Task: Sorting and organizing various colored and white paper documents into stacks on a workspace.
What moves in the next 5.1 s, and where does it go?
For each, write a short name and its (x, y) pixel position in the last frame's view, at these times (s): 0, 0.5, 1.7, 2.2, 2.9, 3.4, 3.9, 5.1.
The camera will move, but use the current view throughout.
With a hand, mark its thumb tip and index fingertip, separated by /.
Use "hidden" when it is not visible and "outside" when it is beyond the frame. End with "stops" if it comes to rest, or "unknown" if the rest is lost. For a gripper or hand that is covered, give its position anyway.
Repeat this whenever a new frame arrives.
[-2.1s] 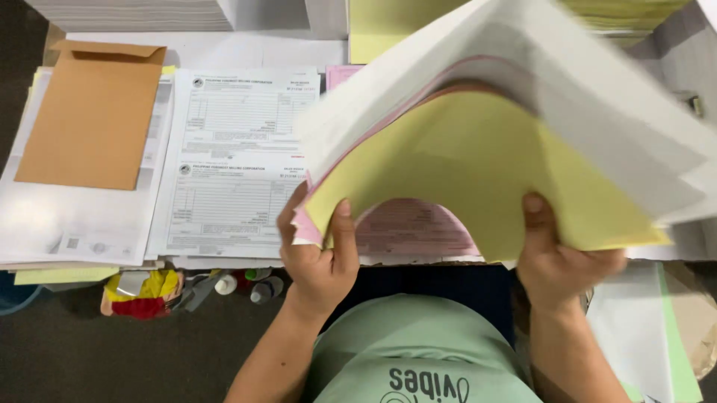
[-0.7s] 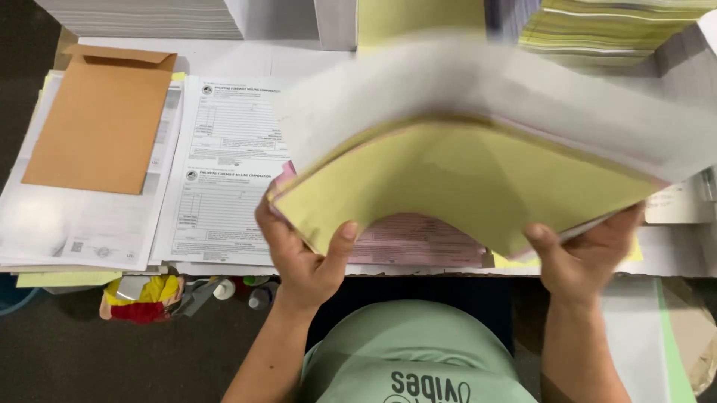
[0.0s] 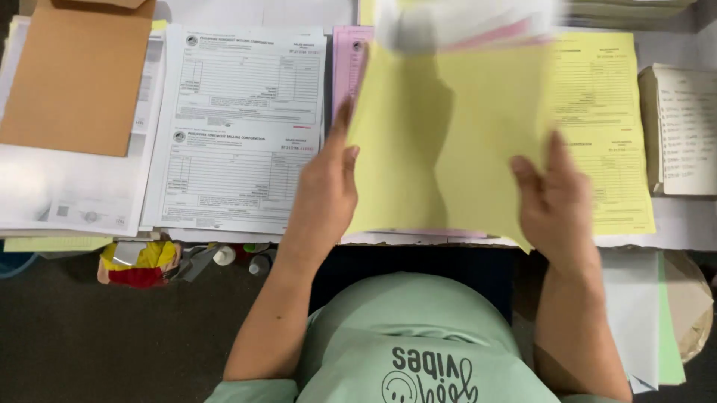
thin sheaf of yellow, pink and white forms: (450, 134) (468, 120) (461, 187) (487, 179) (488, 159) (466, 148) (506, 159) (448, 186)
left hand: (354, 152)/(339, 110) (357, 196)/(338, 157) (341, 218)/(325, 171) (355, 203)/(345, 193) (333, 180)/(328, 160) (360, 172)/(349, 121) (356, 213)/(341, 174) (371, 186)/(370, 176)
right hand: (515, 169)/(534, 134) (525, 203)/(568, 168) (539, 214)/(556, 183) (553, 203)/(577, 177) (539, 187)/(556, 172) (530, 180)/(548, 143) (561, 210)/(574, 194) (514, 163)/(537, 80)

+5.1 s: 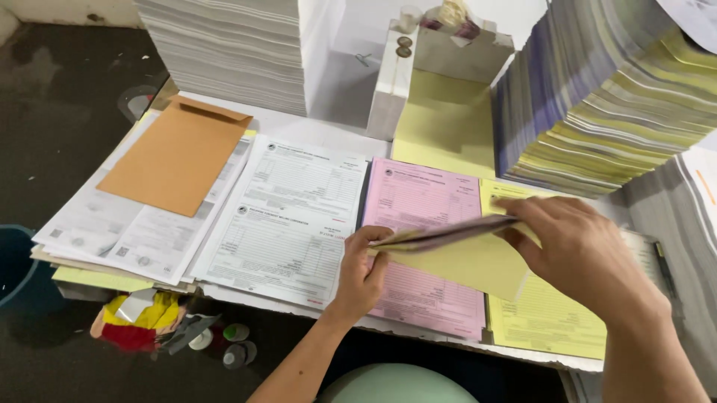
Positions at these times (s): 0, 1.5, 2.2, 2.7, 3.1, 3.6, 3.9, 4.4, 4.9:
thin sheaf of yellow, pink and white forms: (454, 252) (501, 189) (493, 191) (489, 217) (482, 185) (464, 206) (466, 221) (473, 213) (397, 212)
left hand: (389, 249)/(390, 240) (395, 206)/(387, 183) (398, 217)/(387, 195) (454, 206)/(443, 187) (374, 198)/(363, 183) (374, 225)/(368, 205) (368, 230)/(369, 219) (362, 221)/(356, 217) (335, 235)/(337, 230)
right hand: (504, 237)/(517, 184) (530, 228)/(556, 209) (504, 228)/(506, 225) unknown

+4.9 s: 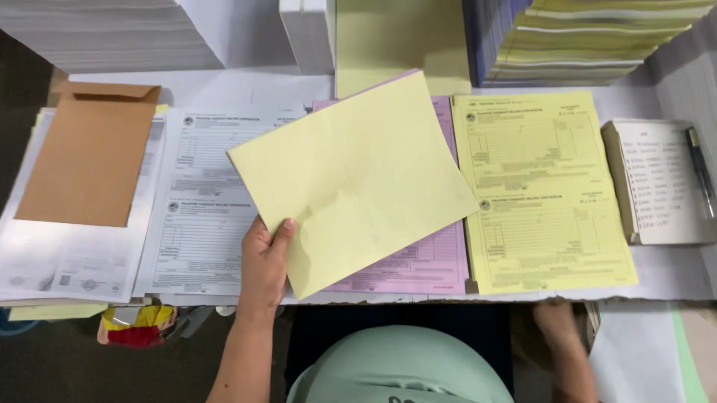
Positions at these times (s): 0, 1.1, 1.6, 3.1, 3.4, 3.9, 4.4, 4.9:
thin sheaf of yellow, pink and white forms: (353, 182) (384, 56) (384, 24) (388, 32) (388, 32) hidden hidden hidden
thick yellow-backed stack of collated forms: (401, 39) (401, 39) (401, 39) (401, 39) (401, 39) (381, 39) (367, 34) (355, 32)
left hand: (290, 219)/(296, 210) (363, 120)/(360, 111) (384, 76)/(390, 77) (408, 139)/(411, 121) (415, 151)/(413, 125) (421, 165)/(421, 138) (419, 162)/(421, 138) (409, 167)/(414, 138)
right hand: (532, 284)/(529, 275) (529, 267)/(527, 252) (542, 275)/(541, 262) (589, 280)/(576, 271) (445, 66)/(462, 37) (438, 33)/(481, 38) outside/(457, 20) (412, 50)/(434, 30)

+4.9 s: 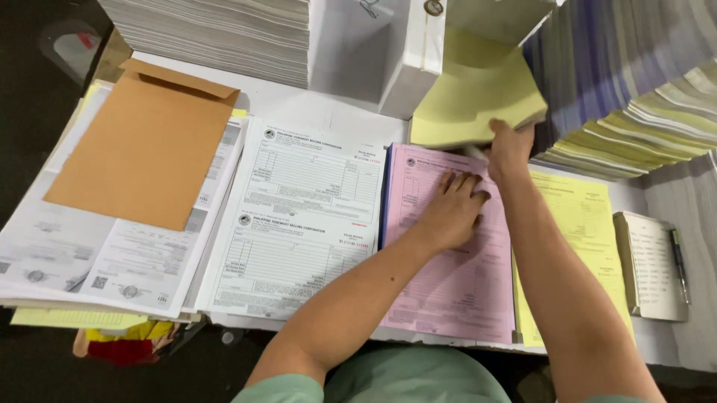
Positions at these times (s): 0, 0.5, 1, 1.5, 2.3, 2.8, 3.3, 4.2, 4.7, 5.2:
thick yellow-backed stack of collated forms: (476, 92) (591, 205) (480, 265) (489, 274) (469, 291) (527, 294) (558, 269) (463, 281) (527, 282) (527, 269)
left hand: (474, 221)/(483, 196) (449, 150)/(462, 161) (455, 246)/(427, 203) (417, 249)/(406, 225) (416, 268)/(407, 240) (419, 320)/(405, 261) (443, 299)/(438, 250) (414, 246)/(407, 222) (412, 310)/(415, 267) (429, 265)/(406, 219)
right hand: (495, 115)/(512, 102) (666, 226)/(665, 187) (512, 265)/(549, 224) (550, 275)/(551, 250) (532, 297)/(531, 279) (580, 335)/(580, 298) (570, 295)/(584, 278) (525, 282)/(527, 255) (563, 309)/(573, 291) (573, 282)/(576, 266)

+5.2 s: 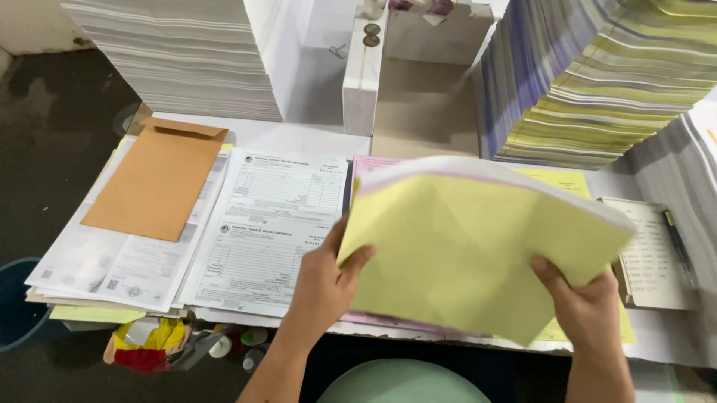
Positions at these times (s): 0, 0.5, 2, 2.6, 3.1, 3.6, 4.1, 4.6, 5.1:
thick yellow-backed stack of collated forms: (476, 246) (418, 265) (460, 253) (445, 244) (434, 275) (518, 194) (491, 238) (522, 243) (478, 254)
left hand: (379, 245)/(365, 212) (385, 236)/(388, 202) (440, 173)/(446, 157) (443, 202)/(427, 161) (431, 233)/(410, 187) (389, 225)/(401, 199) (422, 281)/(394, 227) (397, 269)/(404, 249) (452, 208)/(472, 191)
right hand: (535, 259)/(541, 246) (470, 274)/(470, 234) (509, 314)/(500, 294) (496, 231)/(495, 224) (448, 253)/(471, 207) (591, 268)/(586, 256) (503, 290)/(510, 273) (532, 295)/(546, 269) (486, 307)/(463, 293)

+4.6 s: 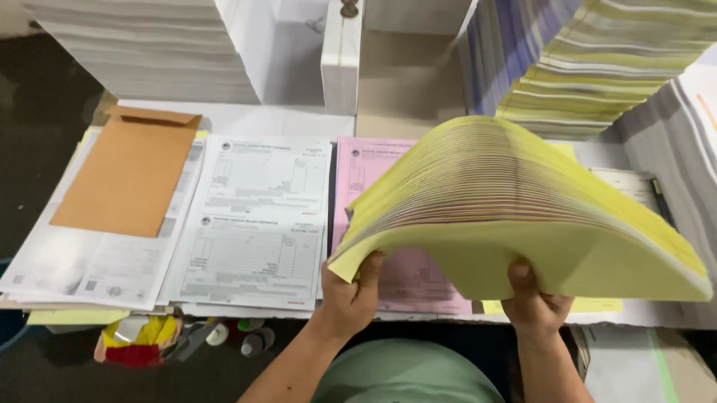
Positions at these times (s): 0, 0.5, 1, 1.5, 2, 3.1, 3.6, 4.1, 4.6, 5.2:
thick yellow-backed stack of collated forms: (504, 224) (463, 238) (441, 246) (442, 229) (489, 221) (482, 232) (430, 233) (435, 243) (460, 206) (493, 220)
left hand: (382, 256)/(389, 236) (435, 194)/(453, 175) (437, 219)/(457, 204) (401, 192)/(389, 171) (363, 229)/(365, 219) (383, 254)/(385, 232) (381, 218)/(359, 199) (375, 229)/(366, 195) (357, 219)/(353, 192) (383, 241)/(382, 216)
right hand: (516, 274)/(529, 249) (473, 289)/(451, 277) (509, 246)/(512, 224) (482, 222)/(516, 188) (561, 246)/(565, 233) (514, 264)/(528, 241) (472, 240)/(498, 214) (480, 241)/(494, 220) (540, 243)/(543, 238) (535, 252)/(542, 234)

